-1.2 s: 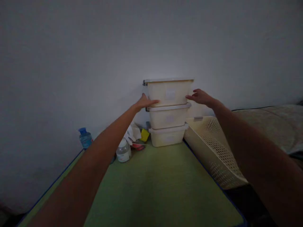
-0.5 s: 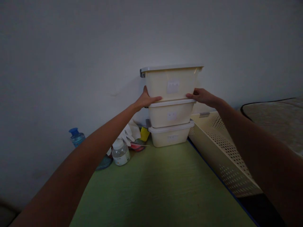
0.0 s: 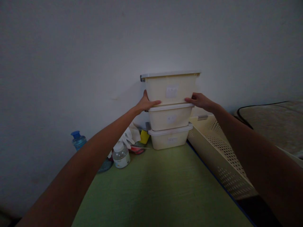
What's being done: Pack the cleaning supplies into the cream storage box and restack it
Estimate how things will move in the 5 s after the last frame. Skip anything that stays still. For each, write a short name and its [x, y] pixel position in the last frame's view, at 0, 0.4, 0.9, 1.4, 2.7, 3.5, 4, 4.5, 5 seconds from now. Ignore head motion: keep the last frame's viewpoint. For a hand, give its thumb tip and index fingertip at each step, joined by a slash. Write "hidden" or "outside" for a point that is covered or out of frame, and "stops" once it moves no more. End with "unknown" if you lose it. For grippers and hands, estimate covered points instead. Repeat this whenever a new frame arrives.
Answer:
cream storage box: [171, 90] [170, 87] [168, 76] [159, 91] [151, 173] [153, 178] [153, 180] [151, 182] [151, 182]
white box lid with grey handle: [171, 74] [170, 71] [167, 54] [158, 62] [147, 146] [149, 153] [150, 155] stops
left hand: [161, 102]/[151, 90] [159, 99]/[151, 87] [154, 94]/[145, 78] [139, 113]/[128, 87] [133, 194]/[125, 167] [133, 200]/[126, 170] [134, 203]/[128, 170] [119, 218]/[124, 174] [112, 150]/[115, 141]
right hand: [183, 99]/[190, 102] [182, 97]/[191, 100] [184, 90]/[188, 94] [179, 107]/[179, 100] [170, 185]/[169, 168] [168, 189]/[170, 179] [168, 190]/[171, 181] [174, 190]/[173, 176] [166, 137]/[162, 132]

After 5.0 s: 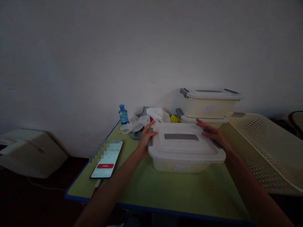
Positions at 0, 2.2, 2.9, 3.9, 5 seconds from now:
left hand: [155, 129]/[153, 122] [153, 133]/[154, 123] [148, 135]/[150, 126] [148, 134]/[149, 126] [148, 151]/[152, 123]
right hand: [205, 128]/[199, 123] [208, 134]/[206, 129] [209, 135]/[205, 129] [208, 134]/[203, 128] [225, 152]/[204, 131]

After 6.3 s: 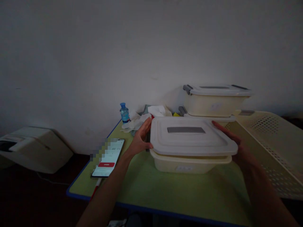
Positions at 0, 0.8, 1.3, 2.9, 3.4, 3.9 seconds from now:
white box lid with grey handle: [188, 134] [190, 130] [204, 112] [229, 79] [221, 88] [219, 89]
left hand: [151, 148]/[151, 117] [155, 150]/[149, 115] [157, 133]/[156, 96] [201, 80]/[195, 70] [197, 90]/[190, 81] [195, 87]/[191, 87]
right hand: [223, 136]/[215, 124] [227, 137]/[218, 121] [275, 112]/[241, 98] [283, 68]/[257, 73] [263, 79]/[247, 86] [256, 80]/[245, 88]

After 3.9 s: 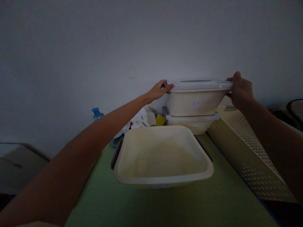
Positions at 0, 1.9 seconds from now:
left hand: [173, 84]/[170, 84] [66, 152]/[71, 146]
right hand: [236, 72]/[226, 81] [237, 118]/[236, 115]

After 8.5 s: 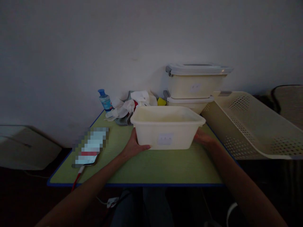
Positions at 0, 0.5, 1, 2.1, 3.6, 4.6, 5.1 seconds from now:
cream storage box: [167, 129] [169, 131] [181, 132] [201, 125] [201, 122] stops
left hand: [150, 145]/[142, 128] [152, 145]/[142, 127] [164, 145]/[153, 125] [186, 144]/[177, 124] [155, 136]/[147, 122] unknown
right hand: [195, 135]/[182, 125] [199, 133]/[183, 124] [213, 136]/[198, 127] [227, 127]/[218, 122] [225, 145]/[231, 147] [144, 120]/[146, 110] [145, 118]/[142, 111]

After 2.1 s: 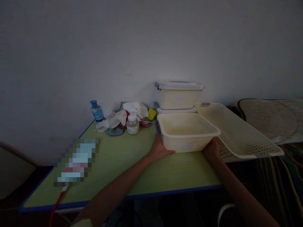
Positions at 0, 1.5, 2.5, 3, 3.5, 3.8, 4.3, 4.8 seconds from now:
clear pump bottle with white label: [133, 124] [133, 124] [132, 124] [131, 125] [131, 125] [132, 124] [127, 122] [127, 122]
left hand: [175, 151]/[166, 132] [146, 145]/[138, 132] unknown
right hand: [207, 134]/[200, 129] [207, 150]/[211, 151] [135, 130]/[137, 119] [136, 128]/[133, 121] [134, 123]/[132, 122] [137, 121]/[133, 122] [130, 126]/[128, 124] [130, 126]/[128, 125]

